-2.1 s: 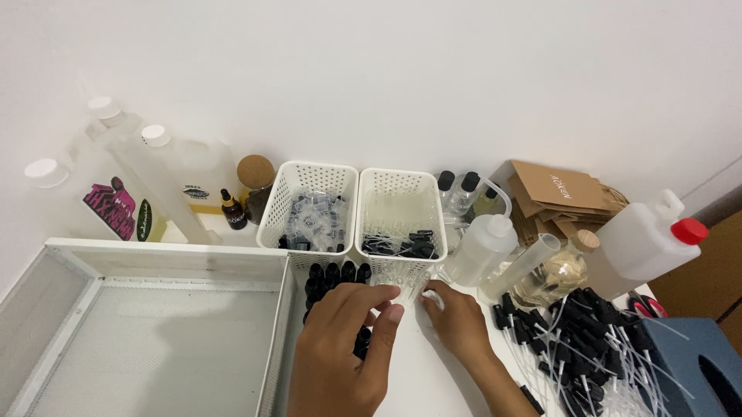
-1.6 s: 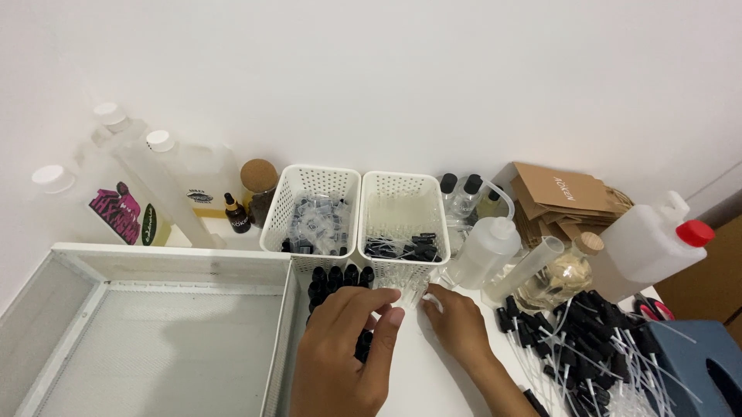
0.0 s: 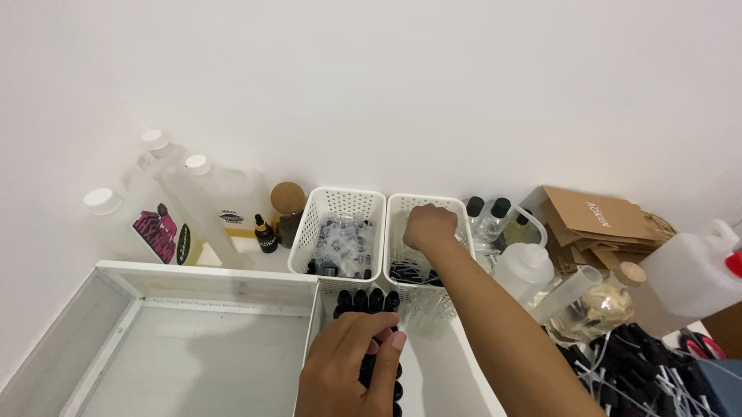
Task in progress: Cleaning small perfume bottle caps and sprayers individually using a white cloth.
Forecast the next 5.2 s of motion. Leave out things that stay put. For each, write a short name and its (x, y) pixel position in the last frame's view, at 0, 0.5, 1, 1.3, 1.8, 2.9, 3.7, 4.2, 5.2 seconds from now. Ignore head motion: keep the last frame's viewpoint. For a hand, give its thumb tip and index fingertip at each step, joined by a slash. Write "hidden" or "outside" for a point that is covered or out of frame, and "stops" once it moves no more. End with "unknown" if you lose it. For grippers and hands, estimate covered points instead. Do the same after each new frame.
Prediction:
white cloth: hidden (450, 289) (529, 359) (498, 398) (478, 393) (492, 394) (457, 402) outside (464, 409)
clear glass vial: hidden (409, 259) (473, 357) (463, 340) (443, 321) (466, 343) (436, 322) (432, 324) (424, 327)
left hand: (396, 334)/(399, 319) (399, 325)/(388, 294) (430, 325)/(428, 318) (466, 347)/(453, 319) (467, 341)/(447, 315) (474, 353)/(478, 335) (466, 342)/(443, 328) (458, 397)/(457, 379) (463, 342)/(436, 343)
right hand: (422, 237)/(419, 237) (421, 296)/(422, 298) (542, 324)/(513, 304) (514, 341)/(478, 314) (478, 342)/(454, 311) (488, 375)/(462, 302) (456, 372)/(444, 346) (445, 385)/(434, 411) (472, 364)/(444, 351)

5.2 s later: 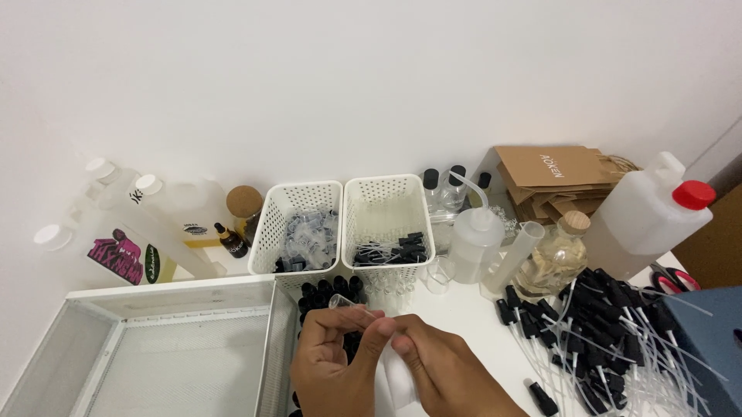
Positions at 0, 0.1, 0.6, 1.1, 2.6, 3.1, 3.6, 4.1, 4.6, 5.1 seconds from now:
white cloth: (394, 380) (392, 375) (412, 322) (420, 347) (476, 329) (457, 329) (463, 329) (462, 325) (439, 376) (416, 356)
clear glass vial: (351, 308) (348, 306) (389, 316) (400, 318) (441, 331) (418, 328) (427, 327) (416, 333) (417, 328) (417, 351)
left hand: (387, 317)/(364, 321) (382, 316)/(360, 316) (399, 319)/(388, 307) (418, 324)/(403, 318) (442, 337)/(442, 323) (403, 339)/(407, 339) (423, 333)/(421, 323) (384, 335)/(395, 345) (408, 339)/(412, 331) (407, 340)/(414, 341)
right hand: (397, 337)/(378, 327) (400, 332)/(379, 322) (415, 301)/(413, 259) (435, 288)/(383, 291) (512, 274)/(497, 275) (488, 300)/(476, 287) (504, 287)/(487, 286) (510, 300)/(473, 285) (430, 328)/(402, 337) (399, 364)/(412, 361)

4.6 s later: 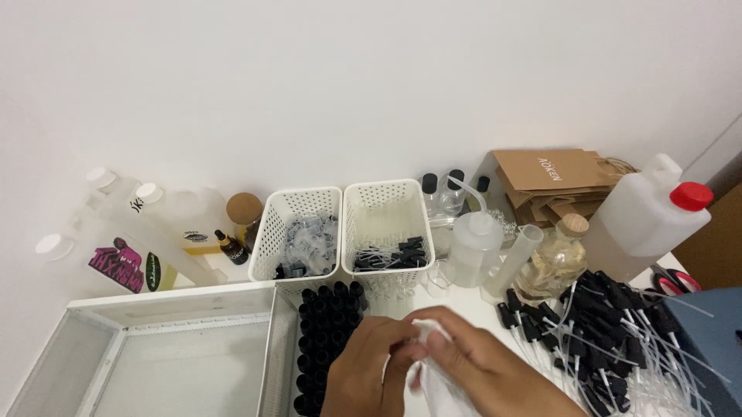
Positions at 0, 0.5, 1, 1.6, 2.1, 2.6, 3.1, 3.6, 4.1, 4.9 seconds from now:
white cloth: (441, 380) (418, 361) (427, 351) (464, 351) (424, 348) (392, 350) (384, 335) (383, 331) (387, 333) (357, 211)
clear glass vial: (417, 332) (418, 355) (399, 349) (348, 356) (417, 320) (386, 328) (372, 325) (371, 321) (373, 319) hidden
left hand: (409, 344)/(413, 335) (408, 344)/(415, 345) (383, 339)/(386, 335) (342, 345)/(345, 340) (321, 348)/(324, 313) (269, 337)/(258, 307) (274, 339)/(268, 309) (285, 338)/(281, 309) (288, 340)/(289, 311) (266, 339)/(269, 311)
right hand: (430, 332)/(403, 341) (400, 368)/(413, 365) (416, 367)/(420, 354) (427, 346)/(435, 339) (407, 345)/(415, 344) (375, 340)/(383, 337) (369, 329)/(379, 329) (368, 326)/(379, 326) (370, 330)/(383, 338) (348, 225)/(366, 233)

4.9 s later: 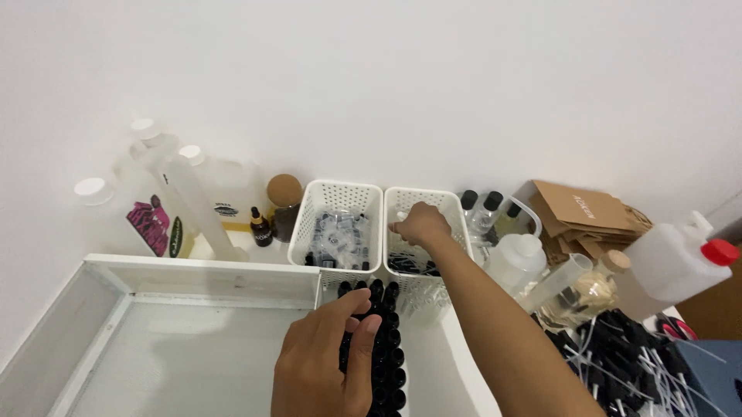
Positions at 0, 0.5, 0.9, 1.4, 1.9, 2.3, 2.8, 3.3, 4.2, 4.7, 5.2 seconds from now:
white cloth: (401, 215) (426, 210) (533, 305) (484, 347) (482, 377) (473, 367) (478, 364) (483, 361) (478, 351) (471, 358) (470, 361)
clear glass vial: hidden (392, 204) (460, 326) (440, 325) (451, 319) (454, 331) (454, 316) (443, 319) (470, 334) (451, 320) (463, 316)
left hand: (372, 322)/(368, 295) (360, 304)/(352, 281) (423, 312)/(424, 309) (434, 320)/(418, 295) (477, 329)/(459, 301) (483, 333)/(471, 307) (468, 325)/(471, 307) (468, 322)/(449, 318) (491, 329)/(492, 322) (473, 325)/(447, 304) (482, 331)/(473, 311)
right hand: (389, 227)/(406, 239) (401, 217)/(415, 234) (505, 308)/(483, 281) (494, 323)/(462, 295) (479, 332)/(445, 307) (467, 322)/(446, 312) (479, 316)/(455, 304) (506, 304)/(447, 297) (494, 322)/(476, 298) (489, 319)/(467, 299) (490, 314)/(440, 309)

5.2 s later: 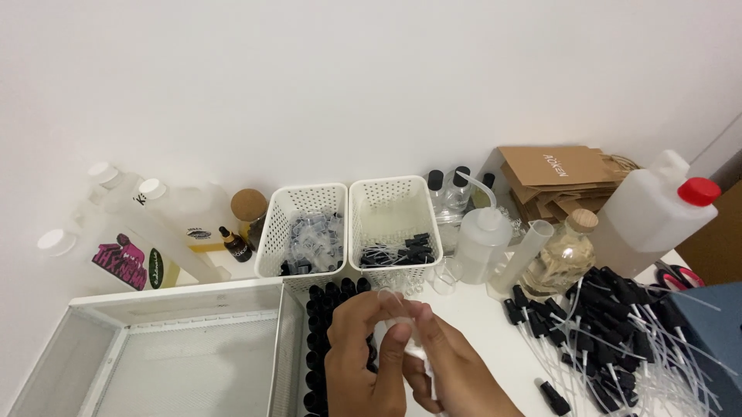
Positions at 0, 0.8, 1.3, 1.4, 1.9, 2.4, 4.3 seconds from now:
white cloth: (415, 353) (410, 345) (429, 306) (432, 309) (416, 351) (423, 318) (486, 304)
clear glass vial: (397, 310) (376, 310) (387, 317) (397, 312) (409, 321) (437, 291) (451, 326)
left hand: (400, 326)/(400, 305) (401, 319)/(381, 319) (401, 320)/(388, 306) (413, 319)/(401, 306) (418, 324)/(419, 306) (429, 312)/(425, 288) (425, 336)/(440, 349)
right hand: (426, 303)/(389, 302) (416, 329)/(408, 321) (451, 296)/(422, 294) (445, 309)/(419, 292) (442, 296)/(407, 319) (442, 306)/(412, 282) (475, 297)/(457, 292)

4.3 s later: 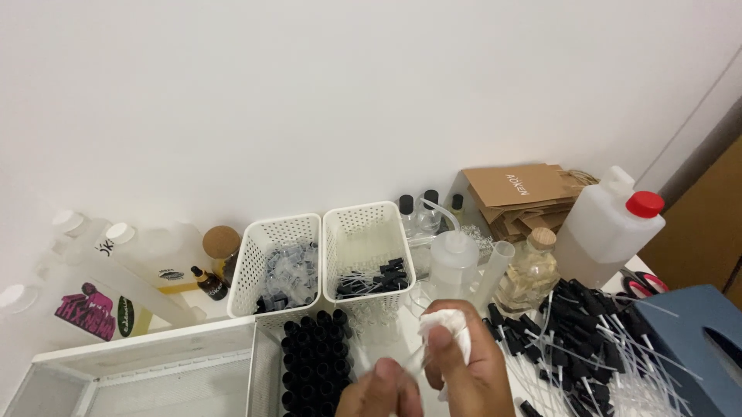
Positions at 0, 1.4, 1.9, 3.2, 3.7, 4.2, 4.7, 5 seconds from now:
white cloth: (448, 332) (417, 356) (396, 366) hidden (407, 363) hidden hidden hidden
clear glass vial: (417, 357) (403, 337) (385, 347) (374, 339) hidden hidden hidden hidden
left hand: (394, 369)/(411, 380) (293, 370)/(295, 400) (275, 383)/(282, 407) (282, 379)/(286, 398) (294, 380)/(294, 398) (305, 376)/(299, 391) (308, 367)/(302, 383) (342, 372)/(333, 324)
right hand: (435, 327)/(421, 322) (387, 354)/(395, 346) (376, 362)/(388, 355) (376, 352)/(381, 351) (382, 350)/(396, 351) (351, 249)/(378, 240) (344, 235)/(364, 230) (352, 350)/(362, 348)

